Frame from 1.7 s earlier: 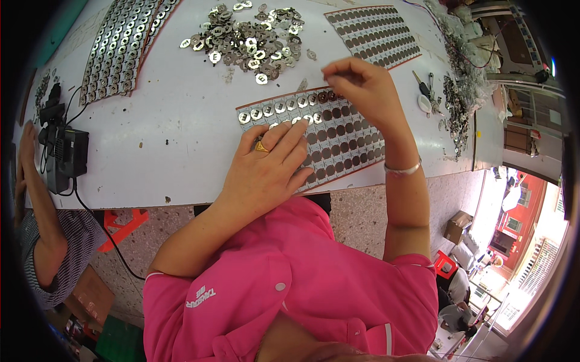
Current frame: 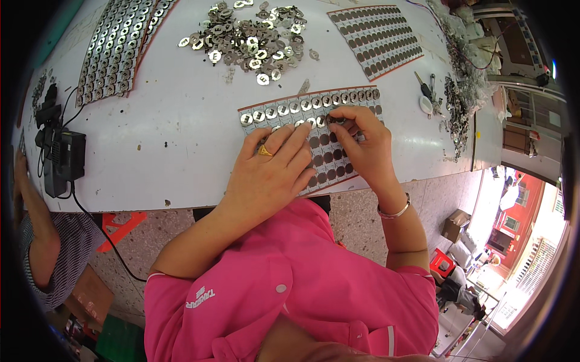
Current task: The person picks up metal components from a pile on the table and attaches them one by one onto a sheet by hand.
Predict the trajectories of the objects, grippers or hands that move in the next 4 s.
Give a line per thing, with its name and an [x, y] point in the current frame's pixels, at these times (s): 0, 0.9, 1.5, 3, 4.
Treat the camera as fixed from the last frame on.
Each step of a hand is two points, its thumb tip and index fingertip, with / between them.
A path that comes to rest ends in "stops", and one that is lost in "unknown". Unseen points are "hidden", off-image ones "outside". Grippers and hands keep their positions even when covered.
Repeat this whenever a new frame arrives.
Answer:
oval metal plate: hidden [338, 95] [339, 115] stops
right hand: [334, 128]/[333, 113] [337, 98]/[331, 78] [342, 116]/[338, 110] outside [319, 47]/[309, 32]

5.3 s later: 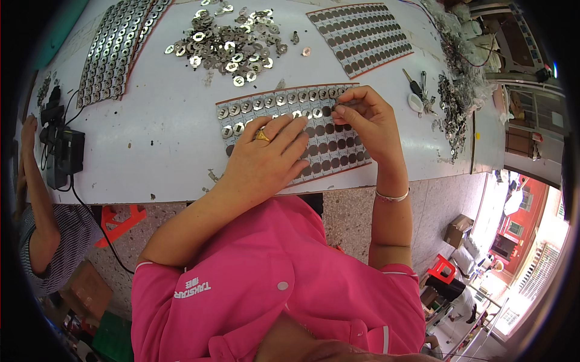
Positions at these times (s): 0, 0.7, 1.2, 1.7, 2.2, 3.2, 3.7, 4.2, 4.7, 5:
oval metal plate: [305, 52] [305, 52] [305, 52] [297, 56] [315, 66] [336, 110] stops
oval metal plate: hidden hidden hidden hidden hidden [282, 51] [282, 51] [294, 56] [343, 109] [344, 108]
right hand: [340, 106]/[339, 100] [324, 116]/[326, 108] [327, 115]/[331, 105] [312, 72]/[300, 59] [327, 74]/[317, 64] [336, 114]/[338, 107] [338, 108]/[344, 98] [304, 64]/[293, 49] [348, 113]/[347, 107] [344, 111]/[346, 104]

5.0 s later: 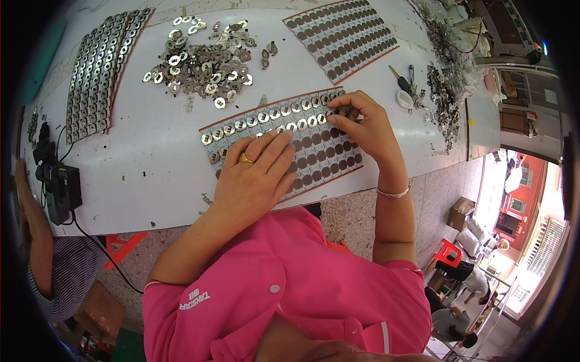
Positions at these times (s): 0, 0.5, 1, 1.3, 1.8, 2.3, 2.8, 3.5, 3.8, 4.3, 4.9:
oval metal plate: [272, 48] [272, 48] [271, 42] [315, 65] [335, 111] stops
oval metal plate: hidden hidden hidden [262, 63] [262, 63] [262, 63] [262, 63] [266, 79] [283, 112] [277, 130] [294, 147]
left hand: [289, 176]/[289, 152] [291, 172]/[290, 150] [291, 175]/[290, 150] [289, 176]/[288, 150] [284, 174]/[284, 149] [285, 173]/[285, 150] [288, 171]/[287, 149] [289, 172]/[288, 148] [285, 150]/[276, 115] [265, 128]/[268, 127] [278, 148]/[276, 144]
right hand: [330, 117]/[332, 109] [330, 125]/[334, 117] [282, 62]/[263, 50] [315, 71]/[311, 61] [334, 115]/[334, 107] [335, 116]/[335, 108] [332, 100]/[333, 92] [274, 89]/[271, 74] [297, 133]/[290, 111] [291, 137]/[290, 128] [307, 158]/[304, 154]

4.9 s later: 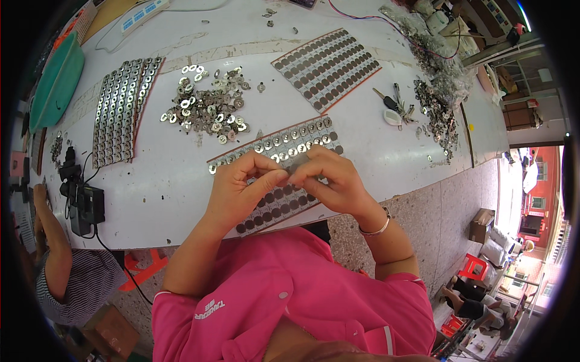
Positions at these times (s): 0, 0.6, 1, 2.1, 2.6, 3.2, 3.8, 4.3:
oval metal plate: [288, 172] [292, 152] [333, 135] hidden [332, 136] [332, 136] [332, 136] hidden
oval metal plate: hidden [277, 157] [274, 163] [266, 182] [229, 205] [236, 201] stops
left hand: [275, 174]/[274, 171] [270, 169]/[270, 165] [289, 206]/[293, 201] [262, 191]/[263, 188] [235, 213]/[235, 204] unknown
right hand: [300, 180]/[295, 177] [305, 165]/[302, 153] [338, 136]/[335, 131] [302, 170]/[292, 148] [242, 206]/[233, 195] [248, 203]/[246, 196] [248, 205]/[249, 195] [259, 110]/[254, 99]

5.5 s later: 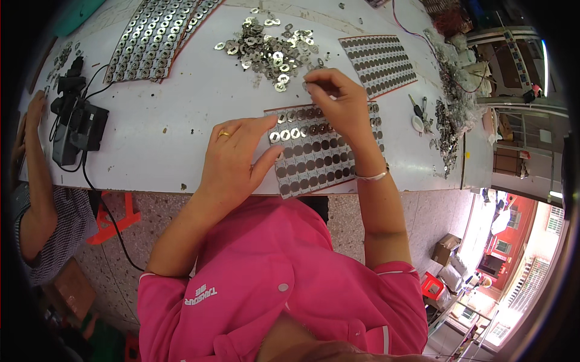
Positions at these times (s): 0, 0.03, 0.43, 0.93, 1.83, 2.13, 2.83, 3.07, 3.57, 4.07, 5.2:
oval metal plate: [306, 85] [305, 89] [284, 137] [285, 151] [289, 151] [289, 151] [289, 151] [289, 151] [289, 151] hidden hidden
oval metal plate: hidden hidden [279, 86] [279, 86] [279, 86] [273, 79] [303, 148] [297, 149] [298, 149] hidden [294, 148]
oval metal plate: hidden hidden hidden hidden hidden hidden hidden hidden [273, 102] [271, 94] [303, 146]
left hand: [276, 154]/[276, 127] [277, 151]/[275, 123] [279, 148]/[274, 144] [287, 199]/[273, 159] [288, 203]/[280, 158] [290, 201]/[285, 157] [288, 204]/[285, 169] [288, 202]/[284, 172] [288, 202]/[283, 173] [290, 200]/[283, 176] [291, 196]/[279, 176]
right hand: [311, 92]/[307, 80] [311, 92]/[306, 81] [294, 141]/[287, 128] [289, 157]/[289, 149] [299, 134]/[295, 120] [286, 88]/[274, 75] [306, 152]/[305, 144] [300, 153]/[300, 145] [301, 154]/[305, 145] [277, 108]/[274, 99] [304, 152]/[306, 145]

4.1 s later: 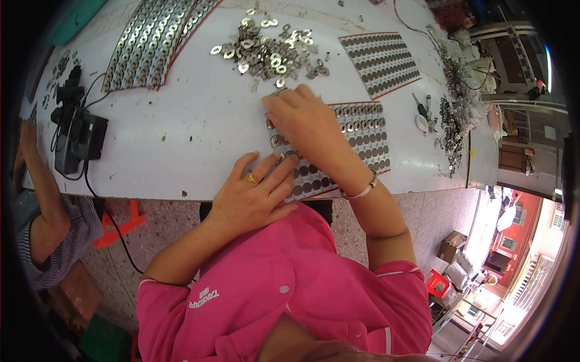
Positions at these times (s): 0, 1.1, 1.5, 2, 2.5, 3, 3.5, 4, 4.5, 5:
oval metal plate: [271, 98] [304, 149] [306, 149] [304, 151] [304, 151] [304, 151] [304, 151] [304, 151] [304, 151] hidden
oval metal plate: [271, 100] [271, 100] [271, 100] [271, 100] [282, 112] [311, 149] [311, 148] [312, 149] [312, 149] hidden
oval metal plate: hidden [279, 83] [279, 83] [279, 83] [279, 83] [279, 83] [279, 83] [279, 83] [289, 81] [296, 109]
left hand: [292, 204]/[285, 180] [293, 200]/[280, 180] [295, 202]/[280, 182] [297, 199]/[283, 180] [295, 201]/[287, 171] [296, 200]/[290, 177] [298, 200]/[290, 173] [299, 201]/[291, 171] [298, 203]/[289, 174] [293, 148]/[288, 128]
right hand: [277, 111]/[273, 102] [306, 155]/[307, 148] [306, 153]/[310, 145] [299, 118]/[298, 108] [295, 115]/[289, 105] [319, 153]/[314, 147] [313, 151]/[314, 143] [315, 138]/[318, 129] [295, 87]/[289, 69] [306, 111]/[298, 103]

